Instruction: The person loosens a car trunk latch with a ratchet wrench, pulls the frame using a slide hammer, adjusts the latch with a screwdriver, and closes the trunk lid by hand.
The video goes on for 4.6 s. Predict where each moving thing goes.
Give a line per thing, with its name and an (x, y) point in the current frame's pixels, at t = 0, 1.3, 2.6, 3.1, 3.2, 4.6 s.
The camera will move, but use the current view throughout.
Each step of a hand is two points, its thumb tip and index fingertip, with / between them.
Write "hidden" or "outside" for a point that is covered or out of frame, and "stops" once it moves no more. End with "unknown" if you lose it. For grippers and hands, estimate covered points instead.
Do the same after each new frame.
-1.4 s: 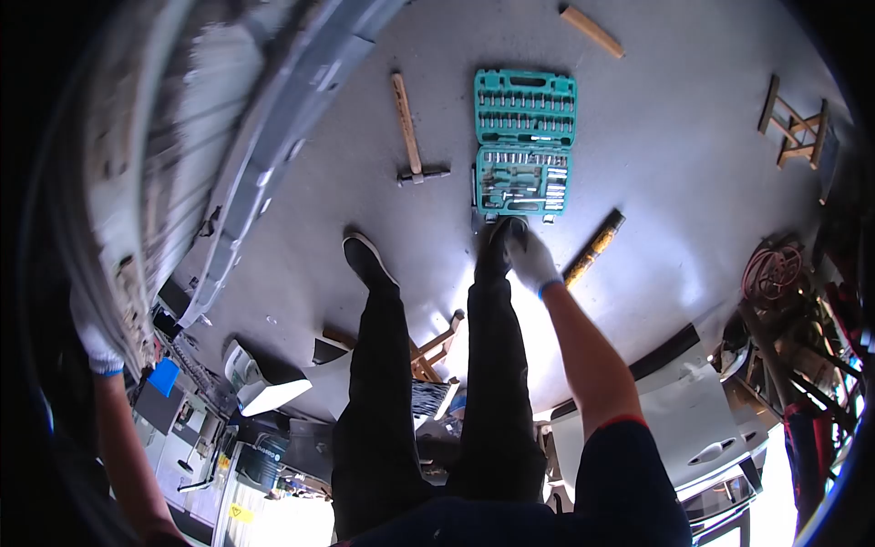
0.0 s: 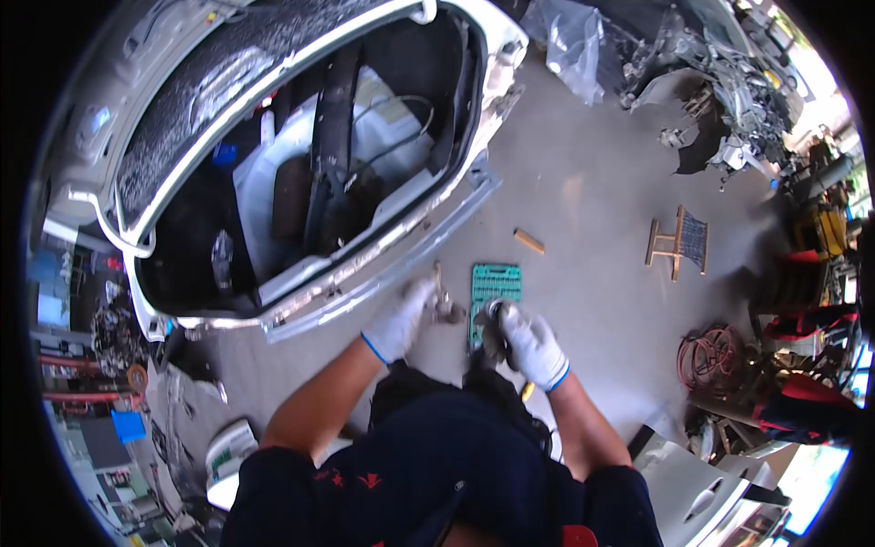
chrome ratchet wrench with dark grip: (498, 332) (398, 293) (335, 210) (343, 224) stops
first chrome socket bit: hidden (393, 298) (329, 218) (341, 231) stops
left hand: (430, 275)/(434, 296) (389, 284)/(400, 299) (329, 219)/(333, 227) (343, 233)/(346, 241) (342, 233)/(345, 240) (339, 226)/(344, 227)
right hand: (505, 309)/(482, 319) (393, 287)/(407, 297) (333, 213)/(336, 211) (343, 222)/(346, 222) stops

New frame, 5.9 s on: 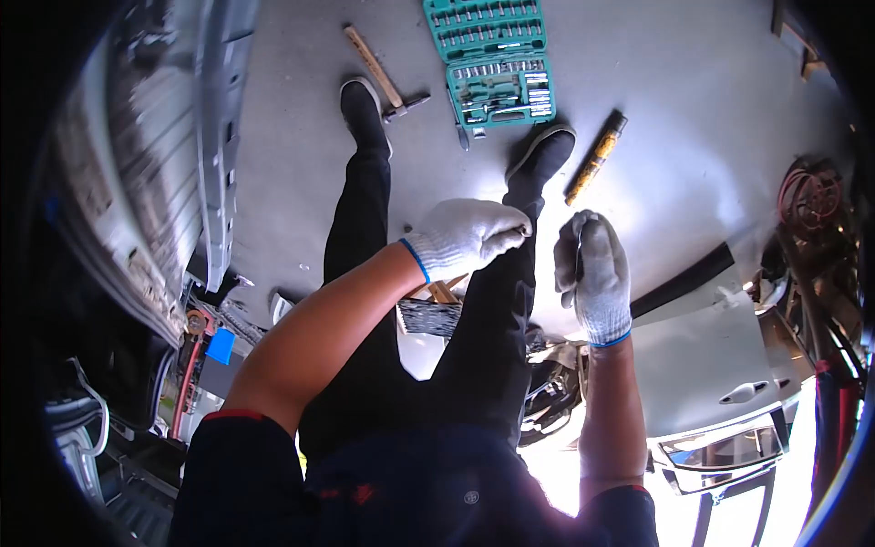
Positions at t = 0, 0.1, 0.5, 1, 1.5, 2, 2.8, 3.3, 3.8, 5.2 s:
chrome ratchet wrench with dark grip: (578, 246) (563, 204) (497, 128) (495, 47) (510, 29) (512, 26) (493, 29) (492, 54) (335, 184) (71, 283)
first chrome socket bit: (522, 230) (532, 212) hidden hidden hidden hidden hidden hidden hidden hidden
second chrome socket bit: hidden hidden hidden hidden hidden hidden hidden (473, 35) (301, 149) (77, 278)
left hand: (519, 238)/(518, 235) (520, 221)/(525, 210) (475, 147)/(480, 140) (461, 82)/(454, 71) (444, 91)/(440, 82) (445, 95)/(442, 88) (442, 96)/(440, 88) (432, 87)/(429, 66) (313, 144)/(306, 114) (78, 286)/(90, 276)
right hand: (589, 217)/(561, 234) (538, 203)/(542, 204) (483, 145)/(487, 143) (487, 53)/(492, 58) (493, 31)/(508, 32) (499, 31)/(512, 33) (478, 29)/(489, 28) (485, 30)/(481, 38) (323, 116)/(318, 150) (71, 290)/(67, 270)

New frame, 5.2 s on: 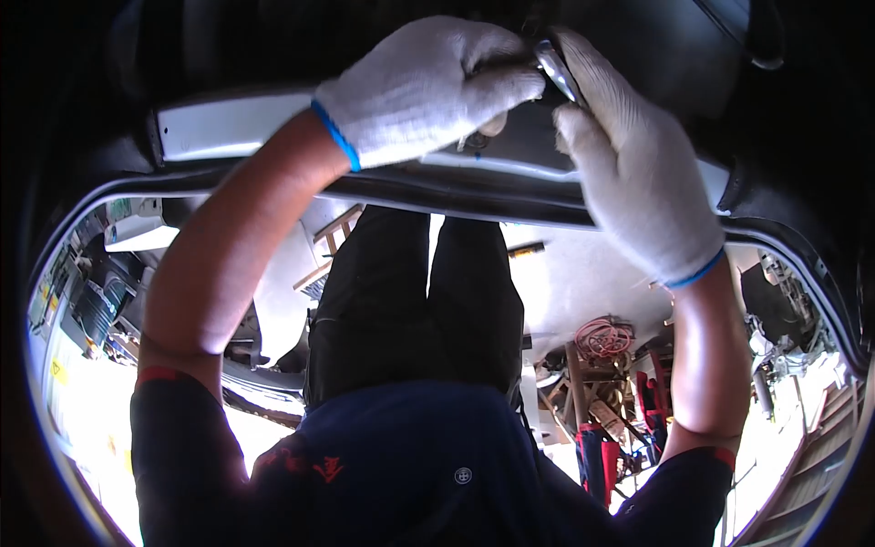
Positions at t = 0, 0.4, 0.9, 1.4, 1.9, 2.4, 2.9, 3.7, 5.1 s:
chrome ratchet wrench with dark grip: (563, 79) (507, 100) (490, 100) (513, 132) (546, 116) (496, 93) (492, 96) (484, 116) (494, 106)
second chrome socket bit: (536, 64) (480, 97) hidden hidden hidden hidden (473, 111) (470, 129) hidden
left hand: (541, 90)/(510, 93) (484, 95)/(457, 113) (452, 89)/(476, 66) (498, 84)/(491, 114) (511, 96)/(496, 108) (503, 71)/(481, 112) (452, 150)/(449, 106) stops
right hand: (570, 106)/(559, 32) (522, 114)/(501, 72) (525, 123)/(496, 78) (549, 169)/(541, 144) (550, 118)/(568, 112) (484, 96)/(515, 109) (487, 112)/(498, 101) (483, 121)/(504, 112) (482, 130)/(508, 113)

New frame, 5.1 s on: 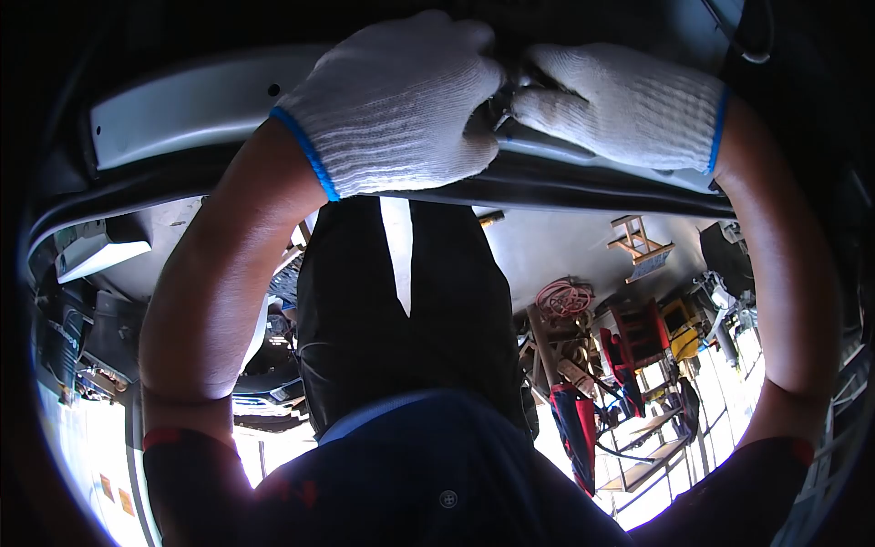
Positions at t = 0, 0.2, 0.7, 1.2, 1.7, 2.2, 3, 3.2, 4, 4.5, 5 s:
chrome ratchet wrench with dark grip: (533, 82) (536, 92) (540, 94) (546, 89) (584, 70) (633, 110) (583, 100) (572, 95) (583, 108) (559, 97) (544, 86)
second chrome socket bit: hidden (518, 104) (524, 107) (536, 104) (560, 83) (591, 82) (531, 88) (523, 87) (537, 101) (546, 111) (532, 109)
left hand: (476, 133)/(486, 76) (482, 119)/(464, 89) (477, 137)/(486, 80) (471, 133)/(478, 78) (482, 138)/(483, 76) (537, 94)/(533, 66) (498, 72)/(510, 71) (490, 71)/(502, 72) (544, 115)/(522, 99) (473, 136)/(502, 87) (471, 139)/(490, 87)
right hand: (525, 109)/(543, 91) (548, 107)/(560, 88) (565, 128)/(585, 120) (553, 116)/(576, 100) (584, 76)/(589, 90) (648, 81)/(602, 99) (601, 86)/(586, 89) (588, 87)/(575, 99) (595, 123)/(564, 93) (563, 103)/(588, 119) (555, 98)/(564, 102)

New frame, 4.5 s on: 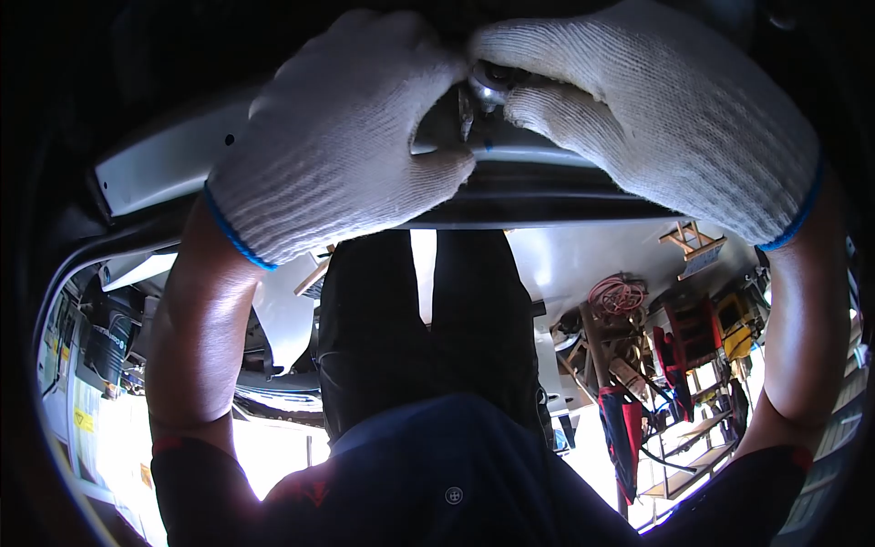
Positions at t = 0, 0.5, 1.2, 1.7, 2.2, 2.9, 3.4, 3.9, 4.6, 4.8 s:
chrome ratchet wrench with dark grip: (503, 85) (477, 75) (483, 82) (479, 79) (475, 67) (489, 83) (467, 75) (500, 43) (491, 51) (491, 48)
second chrome socket bit: (488, 107) (476, 107) (462, 109) (455, 109) (462, 106) (473, 102) (454, 104) (486, 64) stops
left hand: (435, 148)/(457, 84) (434, 152)/(447, 87) (409, 150)/(398, 115) (404, 149)/(395, 111) (438, 139)/(436, 77) (419, 149)/(435, 81) (428, 143)/(437, 75) (448, 145)/(451, 70) (440, 147)/(439, 77) (441, 147)/(442, 78)
right hand: (505, 93)/(554, 106) (486, 88)/(516, 89) (483, 83)/(502, 82) (487, 89)/(502, 87) (471, 80)/(512, 97) (491, 85)/(473, 68) (522, 105)/(515, 101) (536, 72)/(536, 58) (552, 50)/(527, 26) (553, 89)/(563, 67)

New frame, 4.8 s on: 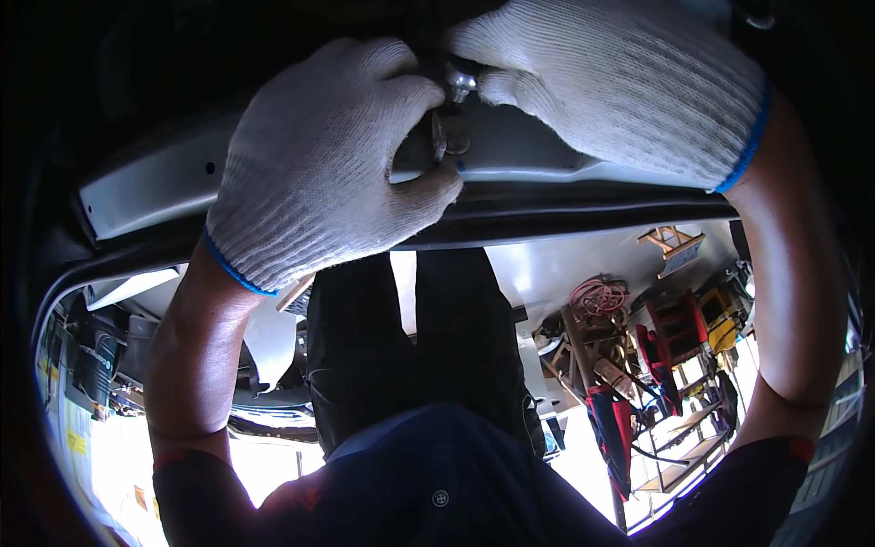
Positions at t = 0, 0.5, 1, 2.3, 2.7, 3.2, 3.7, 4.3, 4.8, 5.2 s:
chrome ratchet wrench with dark grip: (468, 77) (469, 88) (461, 84) (496, 234) (488, 195) hidden hidden hidden hidden hidden
left hand: (419, 170)/(419, 101) (422, 174)/(436, 102) (428, 177)/(434, 100) (451, 122)/(421, 115) (301, 58)/(296, 26) (411, 109)/(353, 79) (569, 320)/(557, 301) (717, 355)/(716, 349) (711, 356)/(709, 351) (739, 332)/(739, 326)
right hand: (528, 118)/(538, 93) (541, 139)/(493, 86) (539, 150)/(505, 114) (496, 220)/(493, 216) (483, 204)/(486, 196) (488, 305)/(484, 295) (531, 387)/(528, 380) (602, 388)/(602, 385) (675, 375)/(673, 371) (685, 356)/(683, 353)

